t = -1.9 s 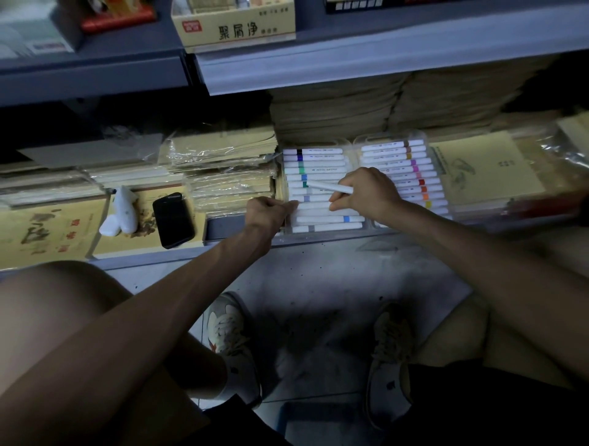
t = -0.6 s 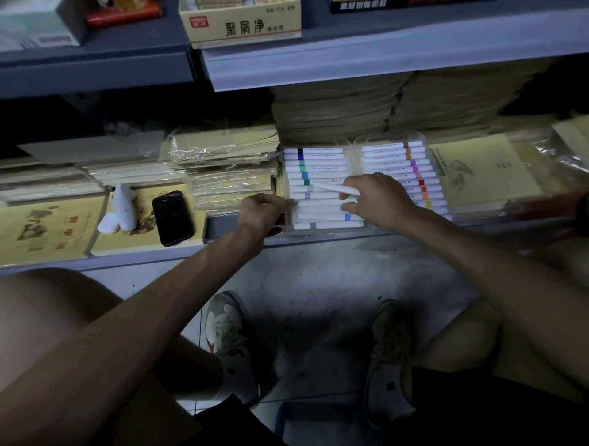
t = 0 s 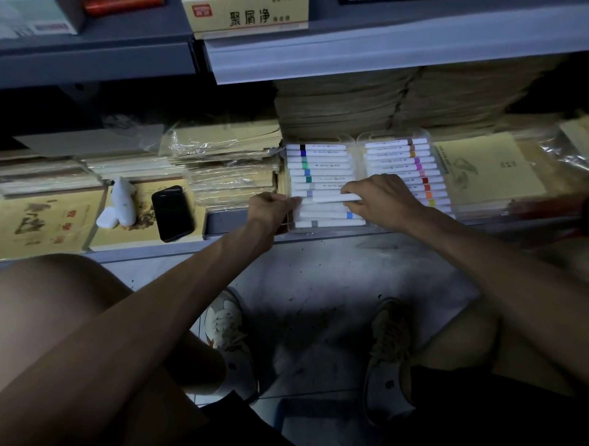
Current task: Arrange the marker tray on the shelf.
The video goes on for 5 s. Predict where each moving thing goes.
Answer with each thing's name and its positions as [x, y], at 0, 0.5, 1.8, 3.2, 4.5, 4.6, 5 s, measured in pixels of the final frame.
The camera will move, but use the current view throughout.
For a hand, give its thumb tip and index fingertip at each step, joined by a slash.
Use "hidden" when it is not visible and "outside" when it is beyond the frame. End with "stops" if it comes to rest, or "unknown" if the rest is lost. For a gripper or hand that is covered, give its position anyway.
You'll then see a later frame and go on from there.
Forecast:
white marker with light blue band: [331, 215] [331, 215] [331, 215] [331, 215] [343, 175] [360, 152] [334, 194]
left hand: [302, 201]/[290, 201] [302, 202]/[288, 201] [303, 192]/[299, 202] [299, 205]/[286, 211] [287, 201]/[283, 205] [277, 192]/[274, 196] [284, 194]/[289, 197]
right hand: [349, 200]/[348, 197] [344, 199]/[350, 194] [332, 203]/[330, 195] [340, 205]/[336, 204] [345, 187]/[346, 178] [359, 155]/[368, 145] [337, 197]/[345, 187]

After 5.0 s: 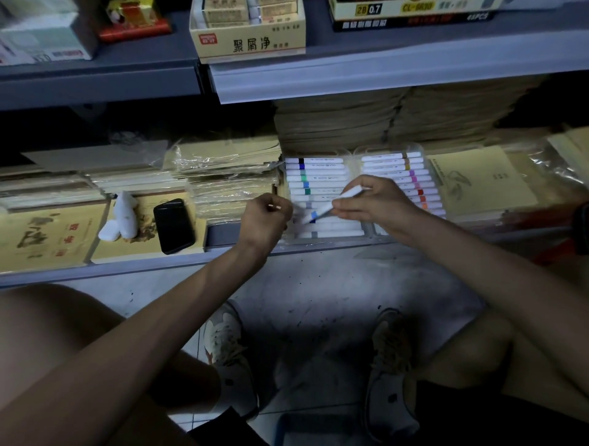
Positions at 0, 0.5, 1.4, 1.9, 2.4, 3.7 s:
white marker with light blue band: [332, 206] [331, 213] [328, 227] stops
left hand: [284, 206]/[289, 209] [295, 218]/[291, 227] [301, 226]/[294, 230] [306, 237]/[288, 229] [304, 235]/[293, 233] [301, 213]/[292, 218]
right hand: [335, 208]/[342, 199] [339, 214]/[342, 204] [344, 227]/[345, 223] [344, 237]/[356, 228] [361, 235]/[366, 232] [375, 225]/[361, 220]

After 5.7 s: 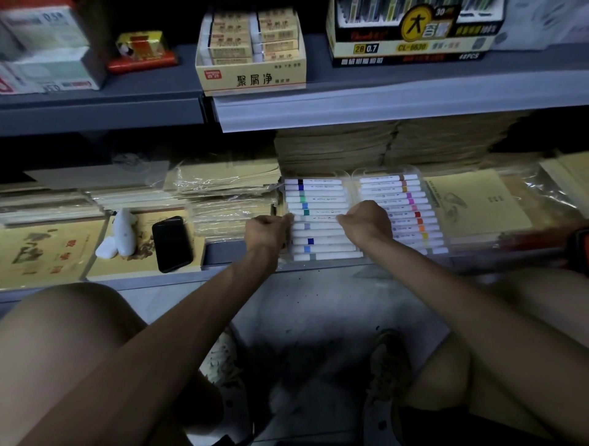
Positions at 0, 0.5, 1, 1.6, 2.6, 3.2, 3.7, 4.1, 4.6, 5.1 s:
left hand: [292, 215]/[287, 224] [293, 217]/[288, 224] [288, 218]/[286, 223] [285, 218]/[286, 217] [288, 217]/[286, 216] [295, 228]/[291, 231] [294, 232]/[292, 233] [300, 235]/[291, 237] [298, 233]/[292, 237] [299, 244]/[290, 246]
right hand: [339, 215]/[347, 227] [336, 216]/[348, 217] [363, 219]/[355, 216] [349, 218]/[349, 213] [345, 215]/[344, 209] [366, 231]/[362, 236] [360, 239]/[353, 227] [352, 231]/[354, 230] [365, 231]/[363, 241] [356, 245]/[356, 245]

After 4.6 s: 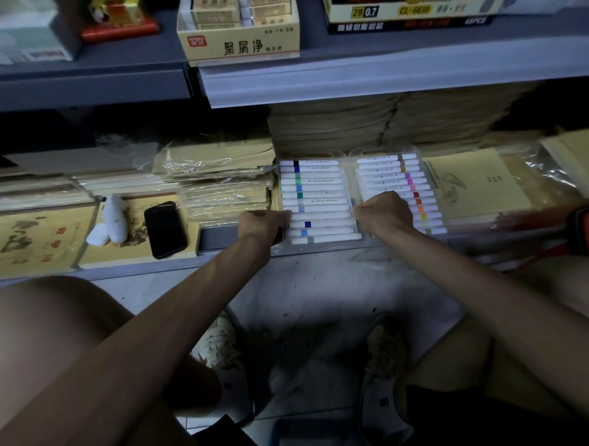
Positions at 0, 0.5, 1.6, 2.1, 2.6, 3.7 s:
left hand: [294, 217]/[288, 220] [295, 228]/[286, 230] [286, 227]/[289, 232] [300, 243]/[289, 239] [297, 239]/[288, 244] [306, 262]/[310, 227]
right hand: [362, 213]/[360, 223] [353, 228]/[353, 228] [361, 235]/[369, 239] [353, 242]/[360, 246] [373, 233]/[379, 247] [348, 246]/[349, 210]

